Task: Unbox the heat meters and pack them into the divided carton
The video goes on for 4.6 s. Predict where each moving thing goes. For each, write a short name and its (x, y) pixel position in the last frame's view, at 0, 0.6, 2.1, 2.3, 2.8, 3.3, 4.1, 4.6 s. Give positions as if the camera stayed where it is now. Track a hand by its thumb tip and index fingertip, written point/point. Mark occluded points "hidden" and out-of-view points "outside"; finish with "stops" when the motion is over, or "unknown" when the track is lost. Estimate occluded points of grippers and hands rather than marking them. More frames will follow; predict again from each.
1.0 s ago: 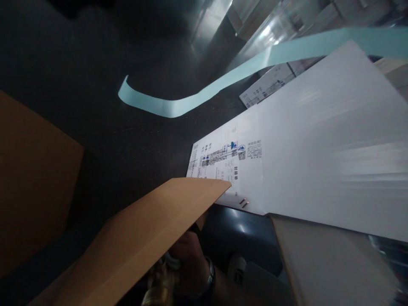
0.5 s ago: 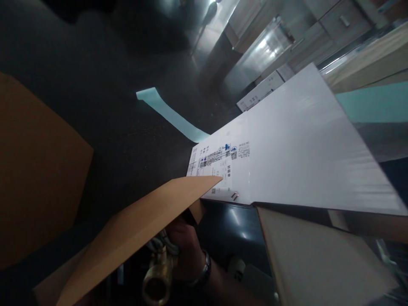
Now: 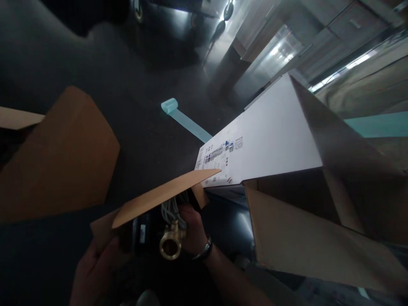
small brown cardboard box: (150, 217) (157, 218) (154, 221) (156, 222) (158, 228) (160, 230) (163, 232) (156, 224)
blue heat meter with brass fitting and cable: (158, 231) (175, 226) (165, 234) (162, 228) (152, 226) (142, 244) hidden hidden
left hand: (117, 235)/(118, 231) (119, 242)/(124, 230) (120, 247)/(125, 238) (120, 249)/(126, 241) (118, 257)/(121, 249) unknown
right hand: (171, 226)/(177, 229) (181, 236)/(186, 230) (176, 233)/(177, 225) (178, 227)/(176, 224) (162, 229)/(158, 221) (168, 219)/(162, 214) (188, 213)/(182, 208) (178, 246)/(155, 210)

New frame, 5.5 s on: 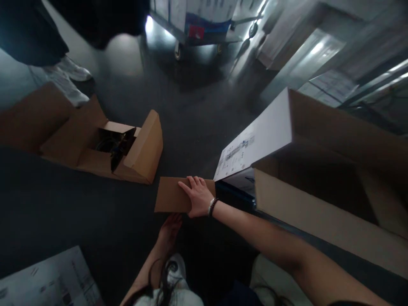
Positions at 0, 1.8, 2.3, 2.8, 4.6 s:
small brown cardboard box: (137, 151) (137, 151) (139, 156) (182, 186) (184, 190)
blue heat meter with brass fitting and cable: hidden hidden hidden (177, 189) (209, 192)
left hand: (174, 229)/(176, 213) (229, 195)/(240, 182) (149, 183)/(145, 176) (192, 197)/(194, 194) (171, 202)/(173, 210)

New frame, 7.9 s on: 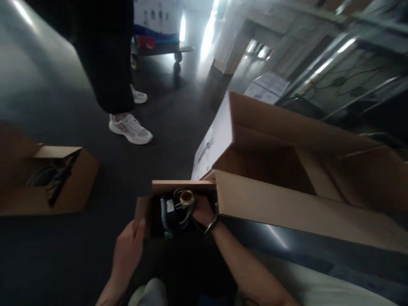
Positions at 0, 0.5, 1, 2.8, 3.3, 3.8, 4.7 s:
blue heat meter with brass fitting and cable: hidden hidden hidden (317, 165) (317, 163) (379, 154) (364, 158)
right hand: (181, 205)/(179, 203) (171, 262)/(168, 255) (334, 145)/(322, 142) (347, 169)/(337, 160) (307, 167)/(311, 167) (376, 163)/(367, 164) (361, 175)/(361, 171)

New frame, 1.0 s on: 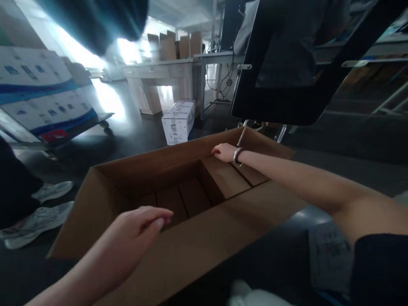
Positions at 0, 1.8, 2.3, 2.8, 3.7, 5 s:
small brown cardboard box: (224, 177) (229, 179) (228, 184) (231, 185) (226, 184) (226, 179)
blue heat meter with brass fitting and cable: hidden (221, 172) (221, 169) (232, 153) (226, 161) (217, 166)
left hand: (176, 214)/(182, 211) (259, 210)/(261, 196) (242, 211)/(253, 196) (235, 205)/(241, 198) (233, 205)/(241, 198) (233, 202)/(237, 201)
right hand: (215, 154)/(211, 154) (236, 166)/(230, 159) (221, 175)/(225, 172) (240, 156)/(239, 158) (240, 170)/(238, 166) (224, 165)/(227, 160)

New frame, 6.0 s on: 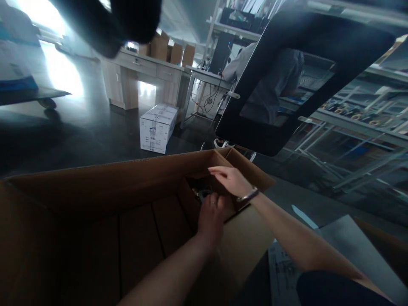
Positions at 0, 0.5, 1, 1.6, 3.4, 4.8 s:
small brown cardboard box: (210, 197) (214, 197) (209, 192) (220, 190) stops
left hand: (217, 210)/(221, 197) (208, 202)/(198, 182) (188, 192)/(182, 178) (197, 193)/(192, 182) (217, 181)/(217, 181) (215, 176)/(217, 166)
right hand: (217, 177)/(210, 172) (227, 189)/(220, 181) (211, 211)/(203, 193) (225, 191)/(219, 187) (234, 187)/(233, 184) (281, 163)/(263, 158)

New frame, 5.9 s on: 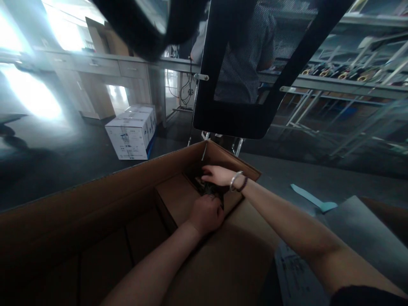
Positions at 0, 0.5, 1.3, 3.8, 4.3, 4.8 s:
left hand: (220, 208)/(218, 208) (191, 182)/(190, 166) (216, 200)/(204, 184) unknown
right hand: (204, 181)/(202, 173) (221, 204)/(215, 203) (226, 187)/(220, 177) unknown

